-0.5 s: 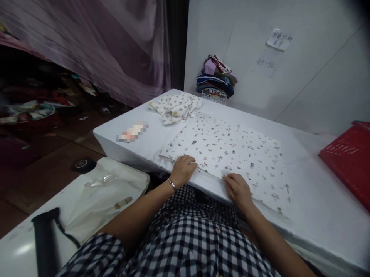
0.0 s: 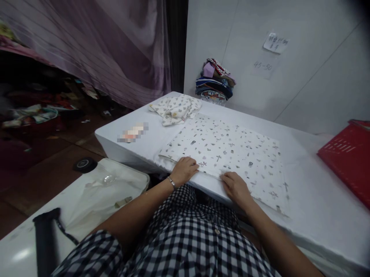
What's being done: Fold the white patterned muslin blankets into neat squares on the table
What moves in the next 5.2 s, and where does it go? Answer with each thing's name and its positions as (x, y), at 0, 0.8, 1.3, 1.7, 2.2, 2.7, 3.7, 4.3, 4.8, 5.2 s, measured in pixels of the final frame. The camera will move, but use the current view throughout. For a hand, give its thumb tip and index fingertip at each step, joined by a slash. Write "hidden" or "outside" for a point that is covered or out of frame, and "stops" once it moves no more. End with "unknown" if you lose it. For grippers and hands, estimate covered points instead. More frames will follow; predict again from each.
left hand: (198, 170)/(198, 169) (206, 171)/(205, 171) (209, 170)/(208, 169) (210, 170)/(208, 171) (208, 171)/(207, 173) (206, 171)/(207, 172) (210, 169)/(209, 169) (210, 170)/(209, 170) (210, 174)/(210, 174) (211, 174)/(208, 175)
right hand: (224, 182)/(219, 178) (228, 177)/(223, 177) (228, 178)/(222, 176) (224, 180)/(221, 173) (226, 178)/(221, 175) (227, 180)/(220, 179) (227, 176)/(221, 173) (223, 178)/(219, 171) (221, 171)/(220, 169) (222, 170)/(221, 168)

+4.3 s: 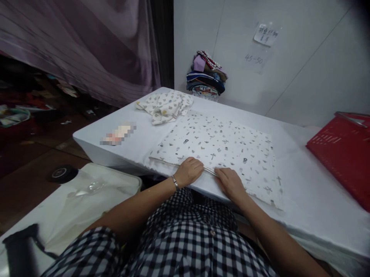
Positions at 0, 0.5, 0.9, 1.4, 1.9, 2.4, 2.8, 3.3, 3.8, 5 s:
white patterned muslin blanket: (220, 148) (220, 149) (220, 149) (219, 150) (219, 149) (222, 149) (222, 150) (222, 150) (218, 147) (216, 141)
left hand: (203, 171)/(203, 171) (204, 174)/(205, 175) (205, 174)/(203, 176) (204, 174)/(203, 175) (195, 171)/(199, 164) (158, 155)/(163, 153) (152, 159)/(163, 155) (157, 161)/(163, 157) (158, 159)/(167, 150) (211, 168)/(209, 169)
right hand: (217, 178)/(214, 171) (216, 171)/(214, 168) (216, 169)/(216, 167) (212, 180)/(210, 175) (215, 177)/(213, 172) (215, 177)/(211, 172) (215, 178)/(207, 175) (216, 179)/(206, 174) (209, 177)/(205, 174) (298, 203)/(296, 196)

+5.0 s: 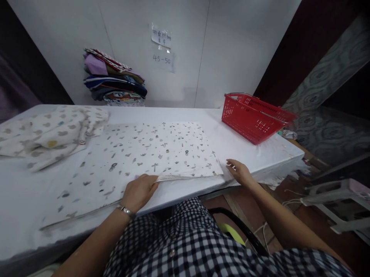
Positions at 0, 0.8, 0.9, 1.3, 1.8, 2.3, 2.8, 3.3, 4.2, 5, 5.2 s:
right hand: (229, 166)/(227, 161) (225, 167)/(220, 166) (225, 170)/(219, 169) (224, 174)/(219, 171) (225, 173)/(218, 172) (224, 167)/(218, 165) (224, 174)/(217, 172) (223, 174)/(219, 174) (223, 171)/(218, 170) (223, 174)/(219, 171) (229, 167)/(226, 167)

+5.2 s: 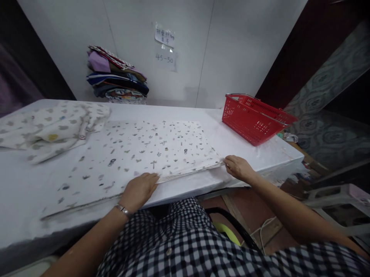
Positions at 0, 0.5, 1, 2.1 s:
white patterned muslin blanket: (149, 149) (151, 151) (154, 156) (151, 150)
left hand: (157, 183)/(159, 181) (158, 186)/(161, 183) (158, 188)/(159, 189) (181, 187)/(181, 181)
right hand: (226, 167)/(224, 167) (229, 174)/(227, 174) (229, 181)/(223, 180) (228, 182)/(220, 176)

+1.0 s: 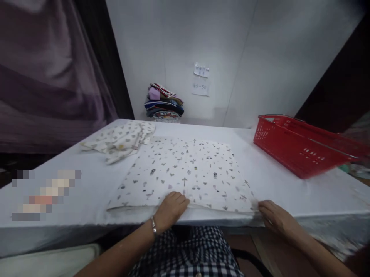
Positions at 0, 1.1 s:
left hand: (186, 204)/(187, 205) (208, 209)/(209, 202)
right hand: (265, 217)/(257, 214) (264, 218)/(253, 207)

